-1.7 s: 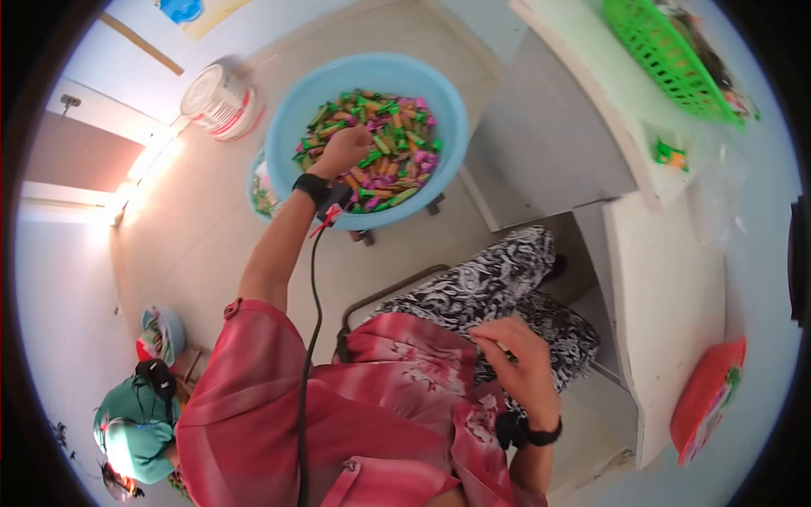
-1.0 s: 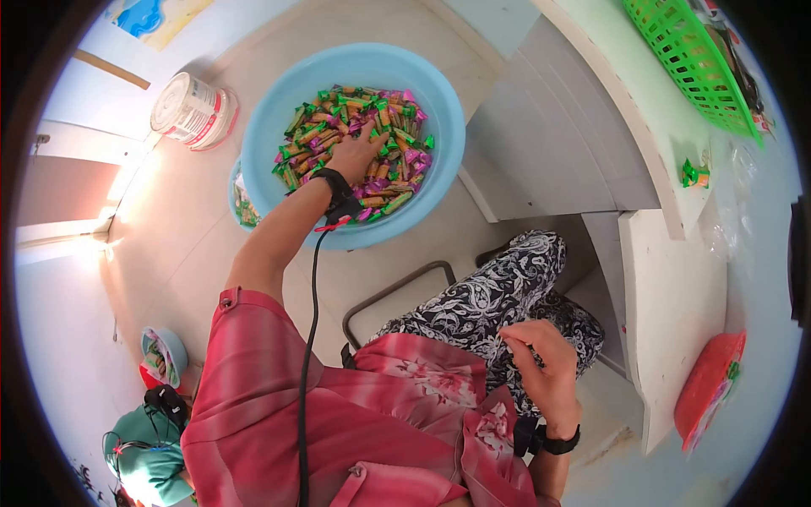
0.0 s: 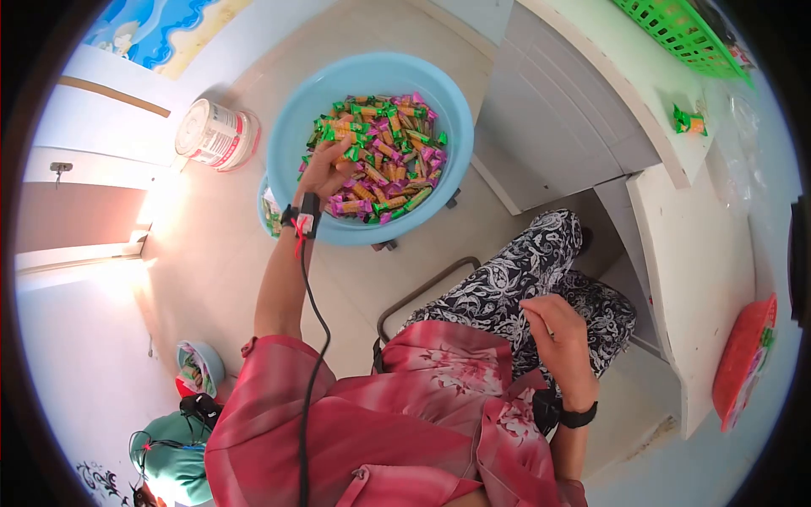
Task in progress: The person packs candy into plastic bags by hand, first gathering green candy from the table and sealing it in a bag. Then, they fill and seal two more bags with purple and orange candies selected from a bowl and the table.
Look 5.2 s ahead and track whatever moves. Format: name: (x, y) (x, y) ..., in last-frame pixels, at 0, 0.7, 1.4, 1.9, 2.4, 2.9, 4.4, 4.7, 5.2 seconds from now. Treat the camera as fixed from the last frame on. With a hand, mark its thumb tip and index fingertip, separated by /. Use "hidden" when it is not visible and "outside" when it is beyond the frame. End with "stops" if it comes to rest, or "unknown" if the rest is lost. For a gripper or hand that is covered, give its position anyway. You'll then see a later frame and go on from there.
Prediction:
first bunch of green candies: (340, 132) (659, 276) (701, 230) stops
left hand: (347, 138)/(352, 120) (669, 324)/(690, 289) (696, 258)/(730, 219) (475, 157)/(478, 142) (328, 174)/(326, 169) (340, 182)/(337, 179) (356, 121)/(354, 114) (337, 120)/(341, 111) (351, 123)/(351, 116)
right hand: (530, 313)/(528, 303) (543, 350)/(545, 341) (574, 363)/(576, 356) (556, 343)/(555, 336) (553, 337)/(552, 329) (529, 318)/(525, 305) (537, 293)/(533, 282) (529, 297)/(526, 284) (534, 301)/(532, 290)

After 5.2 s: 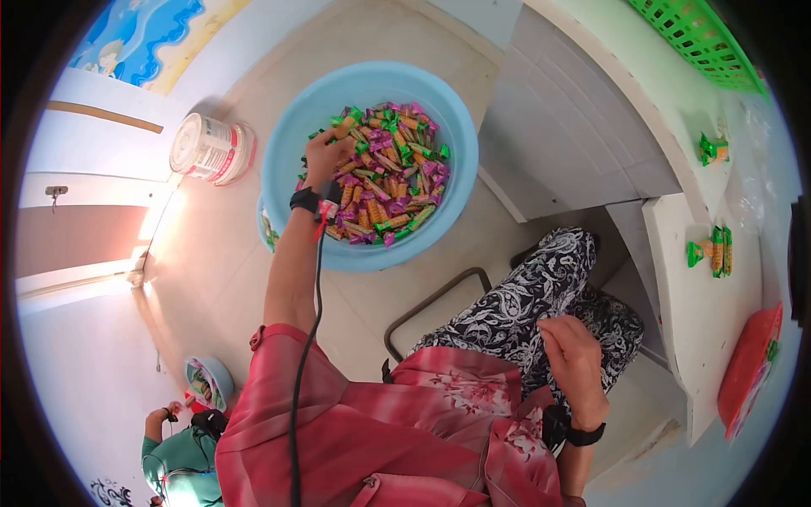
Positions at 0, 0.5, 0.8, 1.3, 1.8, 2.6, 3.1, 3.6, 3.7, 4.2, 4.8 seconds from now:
second bunch of green candies: (337, 132) (357, 126) (354, 128) (455, 184) (722, 294) (701, 233) stops
clear zip bag: hidden hidden hidden hidden hidden (791, 233) (780, 214) hidden hidden (686, 391) (641, 392)
left hand: (348, 138)/(348, 131) (359, 153)/(362, 146) (365, 146)/(360, 135) (453, 225)/(470, 197) (706, 336)/(729, 332) (744, 250)/(751, 245) (770, 223)/(777, 215) unknown
right hand: (547, 334)/(546, 324) (548, 325)/(546, 315) (548, 328)/(546, 319) (558, 350)/(559, 340) (626, 393)/(632, 385) (661, 407)/(669, 401) (644, 406)/(650, 399) (650, 404)/(656, 399) (657, 405)/(663, 399) (675, 406)/(672, 386) (644, 399)/(637, 397)

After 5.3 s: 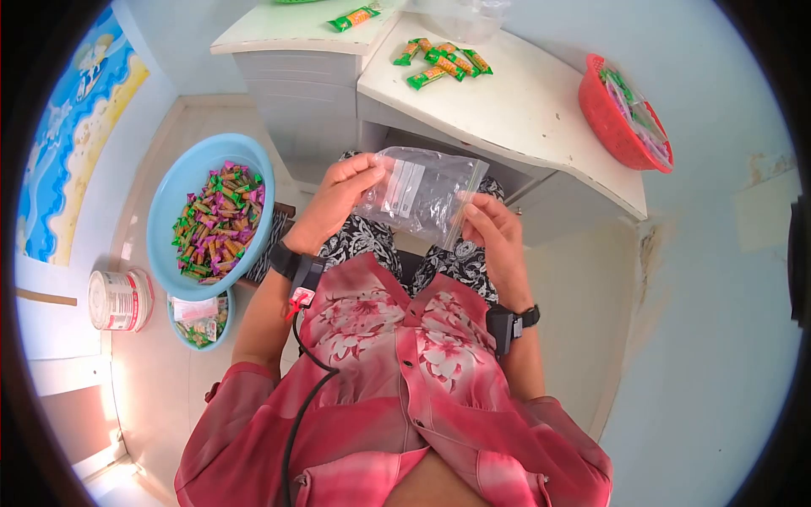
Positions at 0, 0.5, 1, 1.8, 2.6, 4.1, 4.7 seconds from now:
clear zip bag: (422, 195) (442, 204) (436, 189) (442, 173) (465, 129) (484, 79) (500, 94)
green and orange wrapped candy: (427, 76) (427, 76) (427, 76) (427, 76) (427, 76) (538, 117) (492, 125)
left hand: (381, 170)/(395, 167) (368, 156)/(370, 145) (457, 192)/(448, 190) (413, 153)/(411, 154) (453, 135)/(440, 101) (469, 98)/(468, 92) (482, 113)/(491, 106)
right hand: (468, 206)/(460, 198) (476, 212)/(476, 221) (451, 201)/(456, 200) (475, 167)/(467, 172) (498, 142)/(500, 129) (537, 121)/(547, 107) (488, 125)/(496, 113)

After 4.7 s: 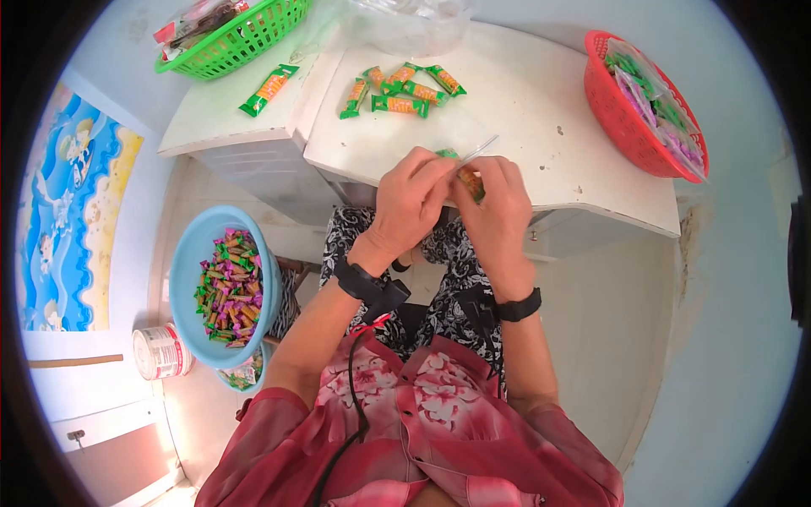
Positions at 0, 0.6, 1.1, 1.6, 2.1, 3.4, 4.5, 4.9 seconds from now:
clear zip bag: (461, 144) (447, 132) (436, 128) (439, 144) (433, 152) (443, 152) stops
green and orange wrapped candy: (466, 176) (439, 152) (428, 149) (416, 150) (404, 150) (409, 141) stops
green and orange wrapped candy: (400, 105) (400, 105) (400, 105) (400, 105) (400, 105) (399, 102) (454, 211) (494, 222)
left hand: (445, 173)/(454, 160) (435, 174)/(440, 157) (436, 169)/(422, 150) (427, 154)/(416, 139) (415, 168)/(399, 139) (373, 115)/(374, 98) (422, 227)/(435, 192) (408, 197)/(415, 160)
right hand: (456, 183)/(464, 167) (448, 174)/(453, 163) (469, 159)/(480, 130) (451, 175)/(462, 168) (456, 184)/(464, 177) (492, 203)/(499, 164) (475, 221)/(475, 202) (514, 240)/(518, 213)

